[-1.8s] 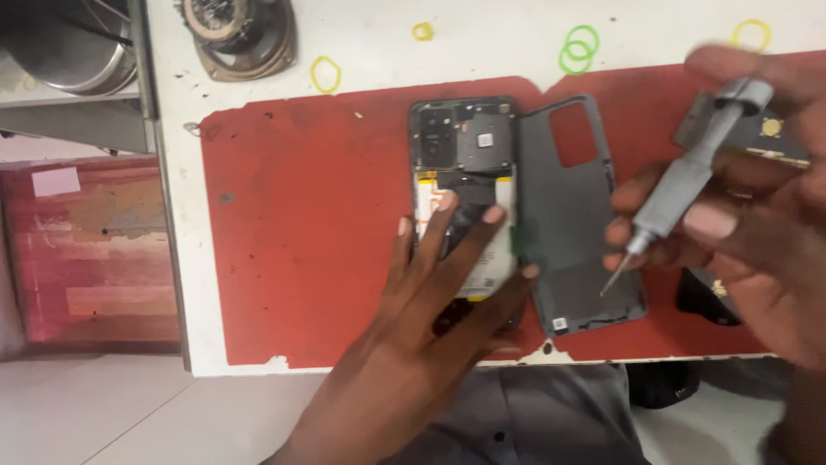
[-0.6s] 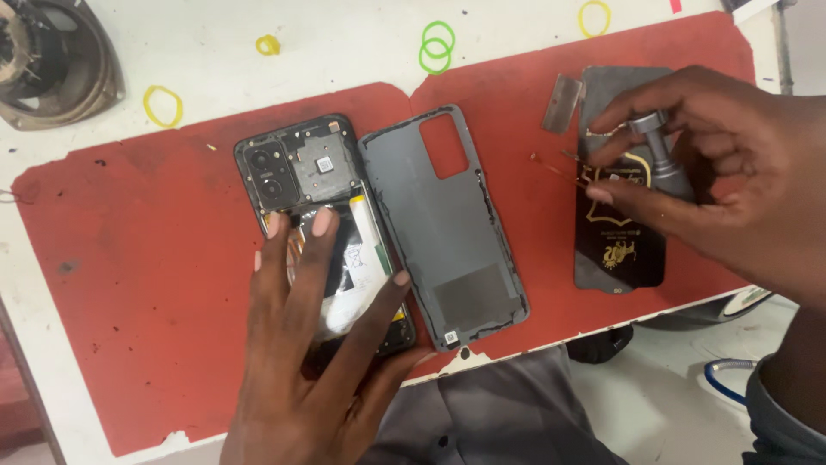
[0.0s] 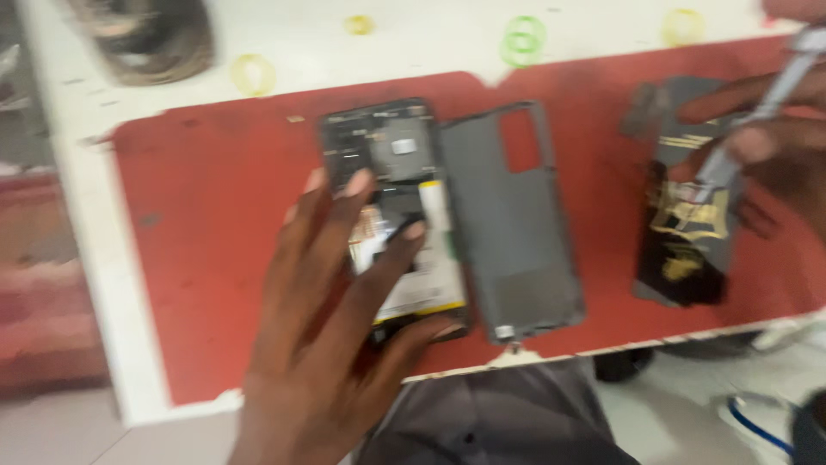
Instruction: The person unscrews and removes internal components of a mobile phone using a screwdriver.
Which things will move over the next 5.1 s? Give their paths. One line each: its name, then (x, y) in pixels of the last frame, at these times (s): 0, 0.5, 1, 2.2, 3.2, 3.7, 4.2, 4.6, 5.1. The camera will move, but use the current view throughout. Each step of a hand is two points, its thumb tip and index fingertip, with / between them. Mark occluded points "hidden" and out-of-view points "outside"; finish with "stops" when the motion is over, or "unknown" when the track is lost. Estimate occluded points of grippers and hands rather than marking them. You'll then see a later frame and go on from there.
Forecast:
silver precision screwdriver: (749, 127) (538, 67) (499, 93) (470, 165) (461, 180) (469, 179) (477, 186) (520, 115) (539, 89)
left hand: (449, 327)/(421, 238) (462, 348)/(437, 297) (445, 356)/(415, 313) (448, 359)/(417, 316) (442, 357)/(412, 317) (441, 361)/(411, 324) (427, 349)/(395, 315) (461, 345)/(381, 252) (439, 335)/(360, 253)
right hand: (721, 146)/(707, 108) (542, 119)/(539, 59) (477, 143)/(469, 80) (456, 189)/(459, 69) (519, 135)/(447, 109) (536, 152)/(475, 100) (508, 196)/(474, 138) (521, 132)/(490, 120) (524, 121)/(514, 56)

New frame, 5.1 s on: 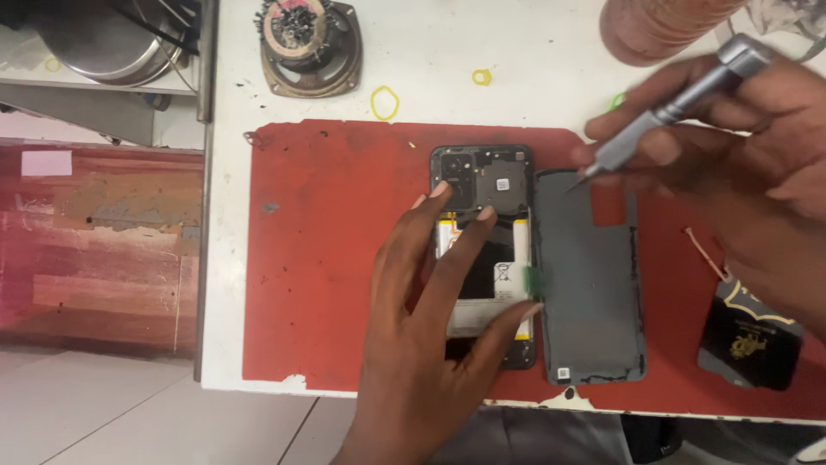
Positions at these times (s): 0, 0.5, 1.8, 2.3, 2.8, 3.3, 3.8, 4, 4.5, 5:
silver precision screwdriver: (662, 118) (567, 145) (525, 191) (536, 190) (552, 160) (659, 135) (590, 135) stops
left hand: (530, 309)/(484, 221) (526, 304)/(491, 242) (525, 308)/(489, 240) (501, 291)/(423, 196) (502, 293)/(434, 201) (488, 283)/(473, 213) (502, 293)/(497, 239) (502, 292)/(498, 238) (500, 293)/(496, 240) (499, 293)/(498, 245)
right hand: (645, 139)/(643, 91) (558, 165)/(593, 48) (584, 171)/(509, 132) (594, 180)/(527, 120) (581, 167)/(565, 71) (628, 155)/(620, 109) (570, 159)/(629, 24) (572, 156)/(631, 20) stops

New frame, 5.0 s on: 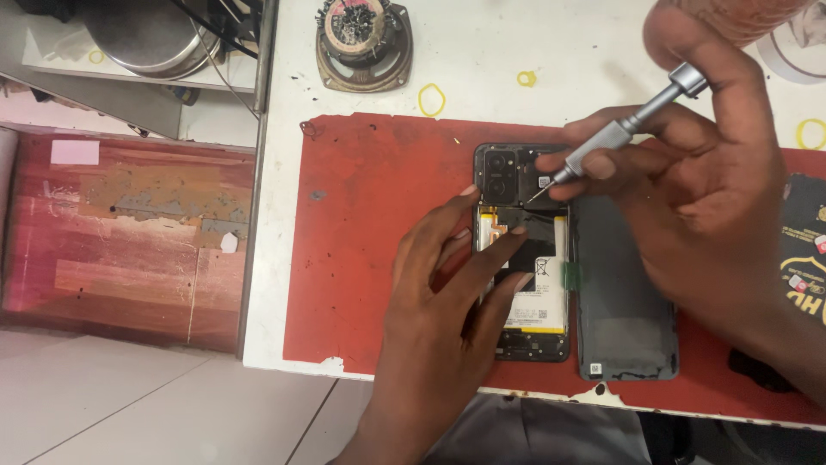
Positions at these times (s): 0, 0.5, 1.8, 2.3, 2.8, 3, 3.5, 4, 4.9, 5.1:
silver precision screwdriver: (619, 132) (623, 126) (563, 197) (672, 89) (653, 94) (642, 110) (612, 138) (630, 125) (682, 116) (724, 79)
right hand: (595, 158)/(665, 30) (597, 153)/(667, 25) (610, 184)/(570, 129) (650, 110)/(668, 30) (642, 122)/(703, 16) (611, 141)/(658, 40) (660, 117)/(620, 62) (676, 105)/(651, 47) (672, 132)/(646, 114) (671, 97)/(667, 70)

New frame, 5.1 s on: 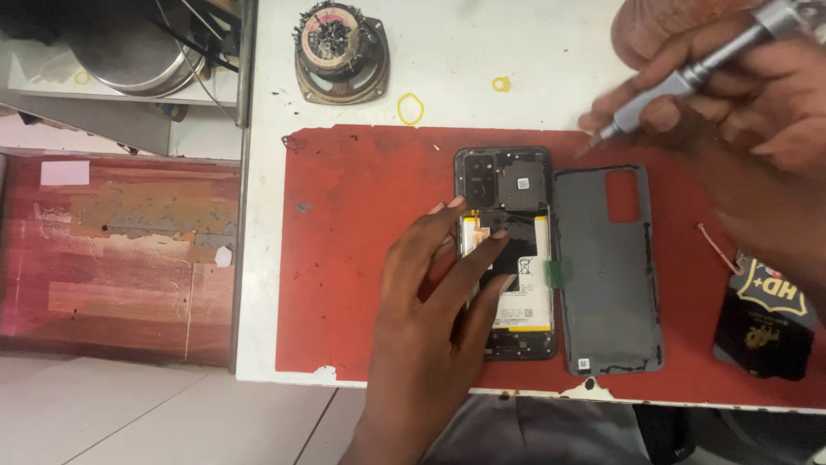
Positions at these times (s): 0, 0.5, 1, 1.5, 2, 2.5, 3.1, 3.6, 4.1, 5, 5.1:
silver precision screwdriver: (685, 80) (600, 104) (561, 130) (549, 124) (548, 120) (552, 120) (555, 126) (645, 94) (649, 125) (553, 124) (539, 141)
right hand: (638, 98)/(633, 73) (574, 126)/(639, 52) (536, 154)/(573, 84) (563, 128)/(540, 60) (613, 107)/(559, 32) (614, 115)/(567, 29) (594, 112)/(563, 31) (641, 99)/(621, 86) (644, 127)/(631, 115) (528, 147)/(562, 42) (516, 162)/(534, 73)

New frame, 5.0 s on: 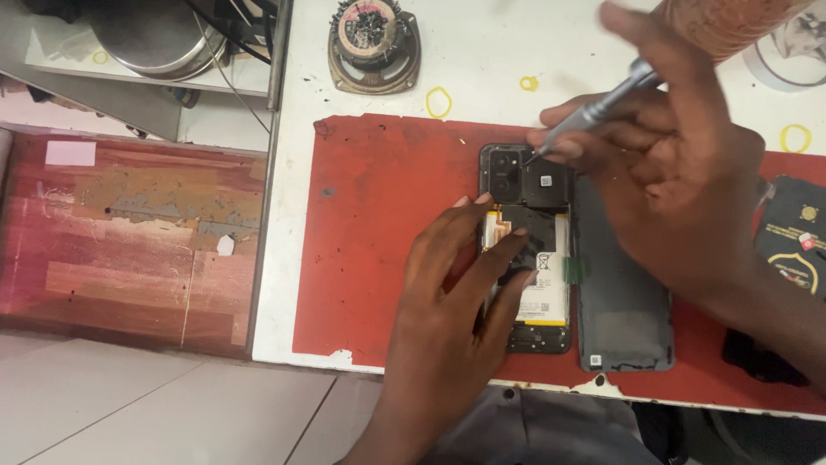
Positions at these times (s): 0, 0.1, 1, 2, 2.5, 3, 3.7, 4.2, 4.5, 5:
silver precision screwdriver: (592, 114) (577, 130) (565, 123) (667, 56) (607, 103) (629, 92) (614, 89) (657, 91) (665, 143) (595, 76)
left hand: (527, 281)/(521, 237) (527, 280)/(519, 237) (522, 281)/(494, 206) (525, 279)/(506, 217) (528, 277)/(512, 222) (527, 278)/(512, 225) (528, 277)/(513, 226) stops
right hand: (563, 137)/(611, 30) (550, 151)/(579, 60) (586, 124)/(574, 33) (662, 78)/(652, 27) (618, 109)/(615, 71) (634, 96)/(636, 57) (619, 95)/(623, 68) (669, 94)/(643, 87) (678, 133)/(644, 133) (578, 102)/outside

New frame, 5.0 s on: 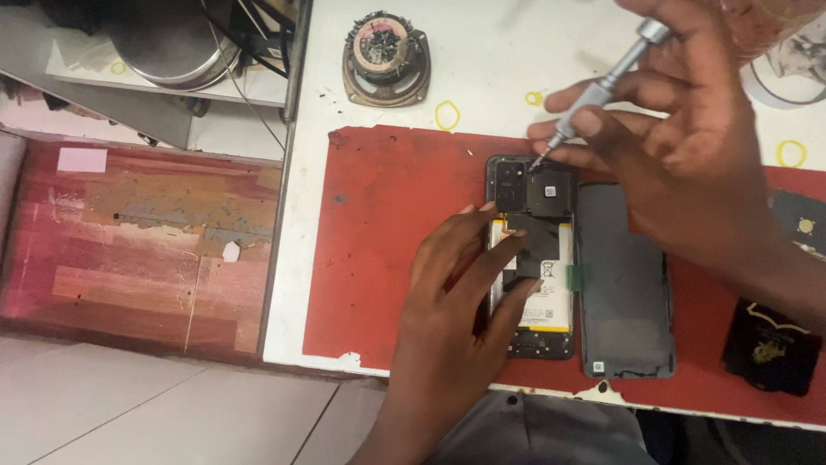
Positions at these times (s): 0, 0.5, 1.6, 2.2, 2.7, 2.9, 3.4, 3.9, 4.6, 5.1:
silver precision screwdriver: (598, 94) (552, 94) (527, 120) (532, 113) (604, 46) (627, 85) (556, 87) (615, 93) (670, 120) (533, 114)
right hand: (581, 119)/(619, 11) (544, 118)/(567, 17) (581, 99)/(519, 51) (564, 111)/(510, 42) (613, 67)/(593, 25) (632, 96)/(608, 45) (558, 103)/(563, 6) (634, 108)/(594, 84) (666, 133)/(639, 123) (534, 131)/(524, 37)

